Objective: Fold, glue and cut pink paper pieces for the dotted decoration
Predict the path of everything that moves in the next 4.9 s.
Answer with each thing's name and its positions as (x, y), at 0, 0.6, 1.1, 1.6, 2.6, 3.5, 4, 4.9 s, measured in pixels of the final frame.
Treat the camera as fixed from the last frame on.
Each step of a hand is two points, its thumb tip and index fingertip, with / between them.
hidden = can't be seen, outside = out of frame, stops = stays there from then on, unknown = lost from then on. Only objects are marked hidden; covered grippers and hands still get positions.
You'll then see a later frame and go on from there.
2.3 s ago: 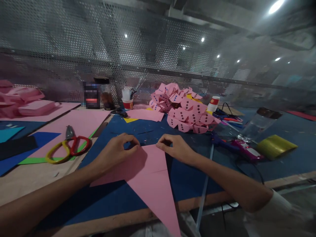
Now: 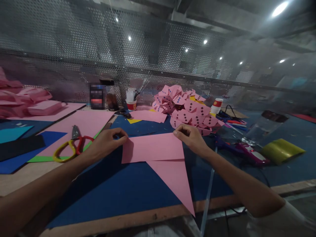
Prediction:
folded pink paper sheet with pointed end: (163, 159) (161, 159) (160, 158) (159, 158) (160, 158) (161, 158) (161, 158) (162, 149)
left hand: (129, 137)/(128, 140) (126, 135)/(125, 138) (126, 136)/(126, 137) (124, 136)/(126, 137) (124, 135)/(125, 136) (126, 134)/(125, 136) (126, 135)/(125, 137) (129, 133)/(131, 130)
right hand: (174, 132)/(177, 137) (173, 132)/(176, 137) (173, 132)/(176, 138) (172, 133)/(176, 138) (173, 132)/(177, 138) (173, 132)/(177, 137) (173, 131)/(177, 136) (176, 125)/(180, 130)

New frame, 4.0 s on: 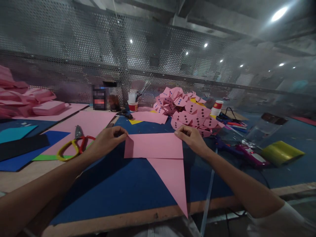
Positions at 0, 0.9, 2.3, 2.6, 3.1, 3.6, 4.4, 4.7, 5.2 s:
folded pink paper sheet with pointed end: (162, 158) (163, 149) (172, 146) (160, 133) (167, 147) (145, 170) (146, 188) (148, 188) (148, 188)
left hand: (128, 135)/(127, 137) (132, 133)/(133, 130) (171, 131)/(173, 129) (162, 115)/(158, 111) (174, 130)/(175, 117) (148, 140)/(148, 132) (149, 152)/(150, 147) (147, 154)/(151, 152) (149, 157)/(155, 155)
right hand: (175, 132)/(178, 137) (177, 126)/(181, 131) (170, 140)/(174, 122) (186, 125)/(182, 126) (173, 137)/(174, 127) unknown

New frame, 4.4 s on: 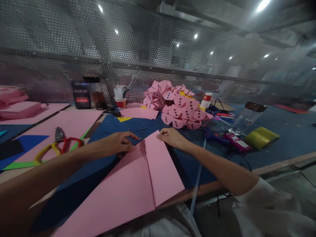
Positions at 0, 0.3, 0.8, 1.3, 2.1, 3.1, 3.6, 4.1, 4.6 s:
left hand: (138, 149)/(139, 143) (136, 151)/(141, 148) (139, 154)/(145, 151) (138, 152)/(144, 150) (139, 151)/(144, 149) (138, 151)/(145, 146) (137, 146)/(139, 139) (141, 142)/(138, 136) (145, 146)/(143, 142)
right hand: (156, 136)/(161, 140) (158, 140)/(159, 137) (157, 138)/(157, 138) (159, 141)/(156, 141) (159, 141)/(156, 141) (159, 142)/(156, 142) (157, 134)/(156, 134) (157, 127)/(151, 125) (145, 146)/(148, 145)

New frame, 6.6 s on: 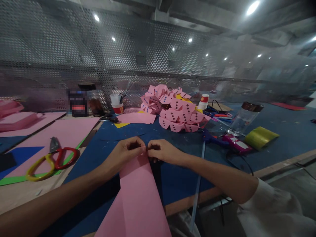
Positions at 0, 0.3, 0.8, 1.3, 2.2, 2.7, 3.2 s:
folded pink paper sheet with pointed end: (136, 200) (136, 200) (136, 203) (135, 199) (145, 196) (145, 198) (143, 196)
left hand: (147, 148)/(145, 151) (146, 148)/(144, 151) (147, 149)/(144, 152) (142, 139)/(137, 142) (148, 150)/(142, 149) (147, 149)/(144, 152) (145, 144)/(139, 148)

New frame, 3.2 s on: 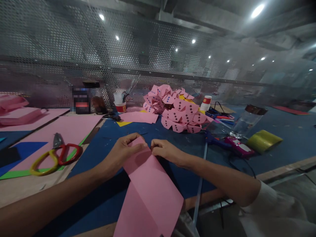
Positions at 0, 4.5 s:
folded pink paper sheet with pointed end: (146, 194) (129, 170)
left hand: (148, 143)/(142, 147) (116, 126)/(118, 130)
right hand: (152, 153)/(154, 153) (159, 161)/(158, 158)

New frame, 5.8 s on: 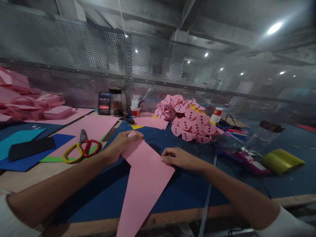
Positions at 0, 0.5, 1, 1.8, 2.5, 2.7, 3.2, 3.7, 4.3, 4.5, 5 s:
folded pink paper sheet with pointed end: (144, 174) (152, 175) (159, 180) (153, 167) (148, 184) (148, 185) (148, 185) (148, 186) stops
left hand: (146, 136)/(143, 137) (148, 141)/(145, 139) (147, 137)/(147, 138) (152, 151)/(153, 138) (147, 161)/(150, 151) (147, 155)/(150, 150) (150, 160)/(156, 158) (150, 161)/(155, 158) (151, 161)/(157, 155) stops
right hand: (161, 161)/(164, 163) (161, 152)/(162, 149) (149, 166)/(147, 147) (165, 140)/(158, 136) (165, 143)/(169, 145) (167, 144)/(171, 146) (164, 141)/(168, 146) (165, 143)/(168, 147) stops

